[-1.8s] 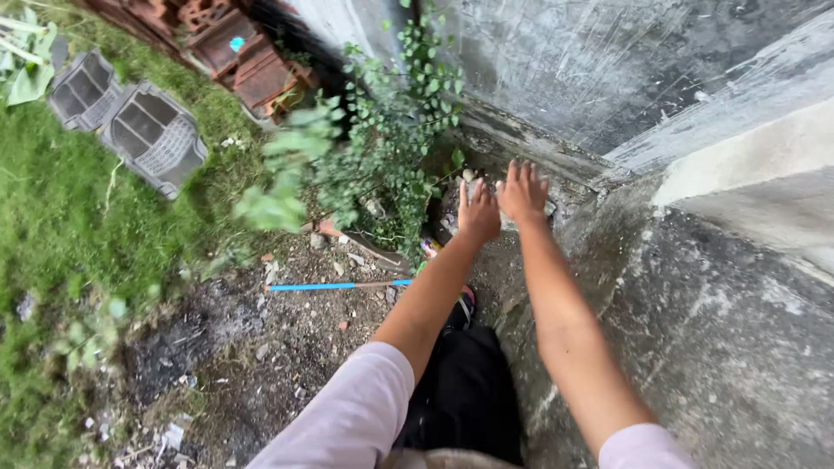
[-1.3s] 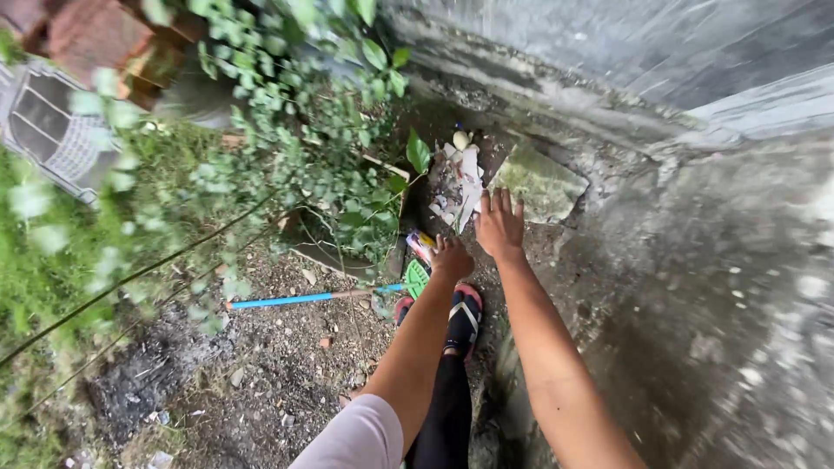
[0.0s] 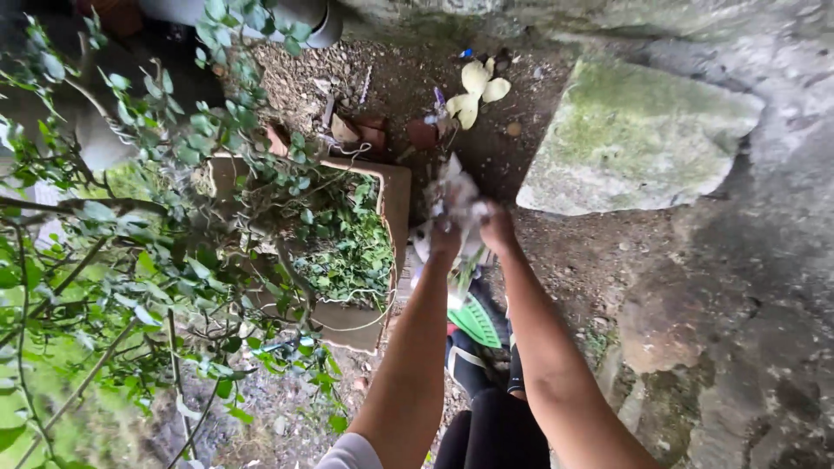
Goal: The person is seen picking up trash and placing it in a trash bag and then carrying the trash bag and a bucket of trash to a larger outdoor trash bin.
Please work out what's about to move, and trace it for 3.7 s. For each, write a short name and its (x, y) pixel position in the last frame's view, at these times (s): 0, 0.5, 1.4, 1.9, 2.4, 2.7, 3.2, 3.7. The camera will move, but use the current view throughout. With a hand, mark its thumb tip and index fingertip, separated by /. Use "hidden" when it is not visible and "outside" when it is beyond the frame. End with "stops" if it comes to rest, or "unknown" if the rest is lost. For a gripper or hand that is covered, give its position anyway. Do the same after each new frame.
bundle of paper scraps and red packaging: (455, 208) (487, 233) (481, 298) (508, 322) (462, 222) (407, 224) (412, 205) (417, 148)
left hand: (462, 217)/(449, 209) (458, 303)/(404, 291) (488, 302)/(455, 260) (484, 254)/(354, 240) (497, 206)/(426, 186) (456, 171)/(391, 207) (452, 214)/(410, 214) (450, 173)/(431, 179)
right hand: (481, 211)/(476, 195) (526, 231)/(521, 221) (521, 258)/(511, 246) (571, 214)/(547, 199) (534, 167)/(514, 150) (490, 169)/(469, 173) (450, 172)/(450, 166) (441, 70)/(457, 47)

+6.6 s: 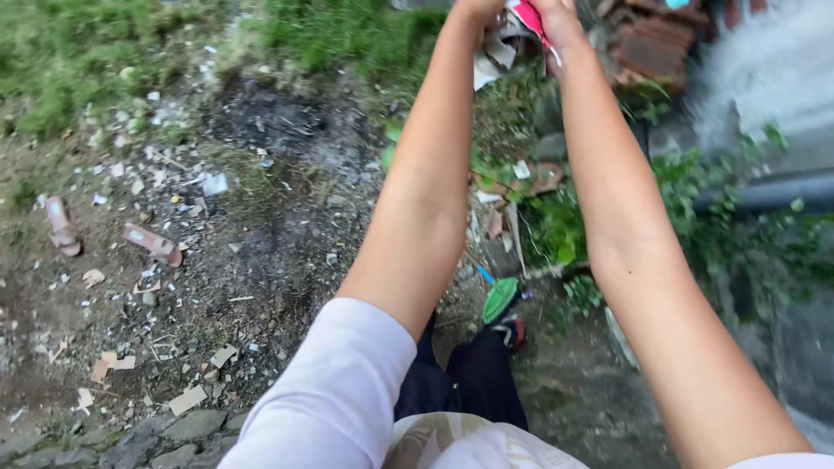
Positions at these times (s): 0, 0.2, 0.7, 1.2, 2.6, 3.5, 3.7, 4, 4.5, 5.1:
bundle of paper scraps and red packaging: (511, 36) outside outside outside outside outside outside outside outside outside
left hand: outside/(498, 4) outside outside outside outside outside outside outside outside outside

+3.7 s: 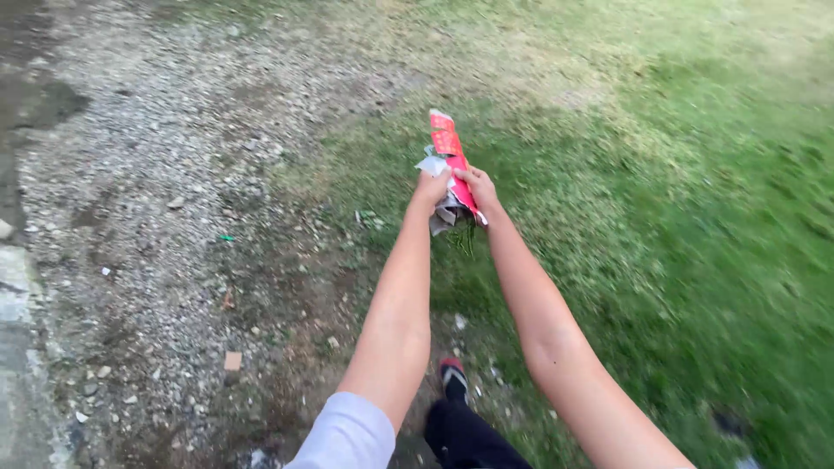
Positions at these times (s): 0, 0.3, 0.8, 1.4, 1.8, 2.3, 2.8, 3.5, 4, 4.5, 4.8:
bundle of paper scraps and red packaging: (450, 173) (410, 118) (330, 57) (270, 9) outside outside outside outside outside outside outside
left hand: (450, 166)/(449, 164) (409, 113)/(408, 115) (330, 54)/(331, 58) (270, 7)/(271, 12) outside outside outside outside outside outside outside
right hand: (457, 168)/(452, 165) (417, 110)/(420, 110) (331, 47)/(329, 50) (270, 0)/(269, 4) outside outside outside outside outside outside outside

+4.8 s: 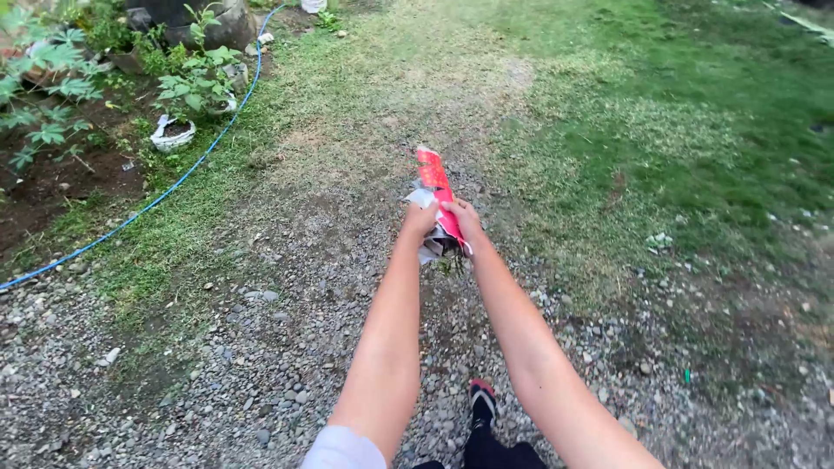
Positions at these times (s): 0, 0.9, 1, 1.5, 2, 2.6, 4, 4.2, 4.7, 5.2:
bundle of paper scraps and red packaging: (439, 207) (549, 393) (549, 412) outside outside outside outside outside outside outside
left hand: (437, 199)/(436, 195) (549, 389)/(547, 374) (552, 411)/(550, 394) outside outside outside outside outside outside outside
right hand: (445, 201)/(447, 198) (565, 408)/(568, 392) (566, 432)/(569, 412) outside outside outside outside outside outside outside

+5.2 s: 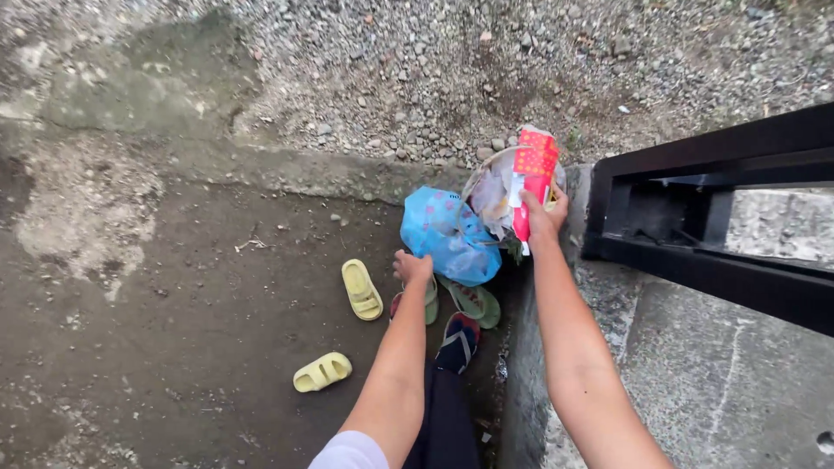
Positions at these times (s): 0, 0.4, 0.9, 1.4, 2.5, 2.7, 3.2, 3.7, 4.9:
bundle of paper scraps and red packaging: (524, 186) (512, 190) (463, 222) (429, 243) (424, 184) (425, 179) (407, 162) (369, 210) (372, 199)
blue plastic trash bag: (448, 234) (442, 245) (402, 239) (312, 158) (399, 177) (369, 166) (387, 192) (365, 234) (364, 214)
left hand: (428, 256)/(401, 249) (428, 257)/(416, 256) (418, 204)/(414, 209) (387, 168)/(387, 161) (401, 144)/(404, 163) (402, 140)/(403, 161) (408, 164)/(399, 169) (404, 214)/(394, 211) (403, 203)/(389, 203)
right hand: (524, 190)/(551, 182) (507, 197)/(537, 185) (465, 225)/(486, 209) (427, 244)/(442, 219) (445, 169)/(456, 182) (480, 180)/(495, 176) (443, 176)/(452, 160) (435, 226)/(443, 211) (506, 222)/(498, 225)

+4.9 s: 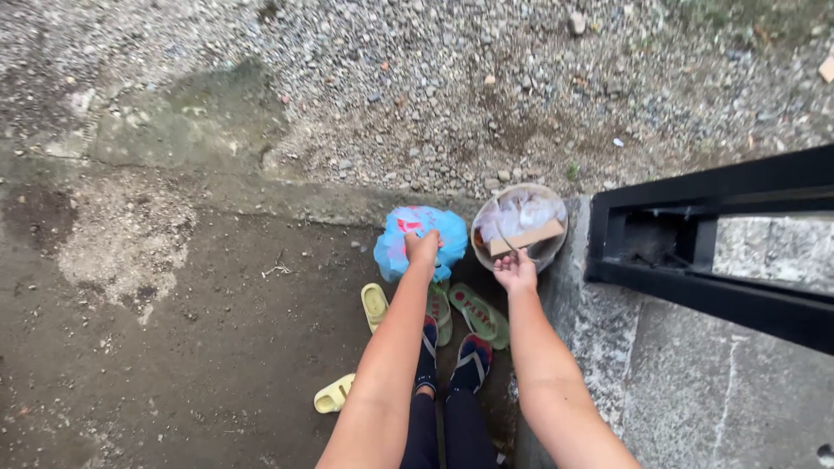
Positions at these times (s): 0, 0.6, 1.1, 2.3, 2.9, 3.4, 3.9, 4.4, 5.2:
blue plastic trash bag: (420, 242) (395, 231) (338, 243) (386, 55) outside outside outside outside outside
cream bucket of trash: (520, 228) (507, 283) (484, 264) (547, 18) outside outside outside outside outside
left hand: (436, 231)/(422, 230) (401, 212)/(382, 209) (364, 189)/(344, 188) outside outside outside outside outside outside
right hand: (523, 246)/(516, 248) (518, 248)/(512, 249) (493, 187)/(493, 188) outside outside outside outside outside outside

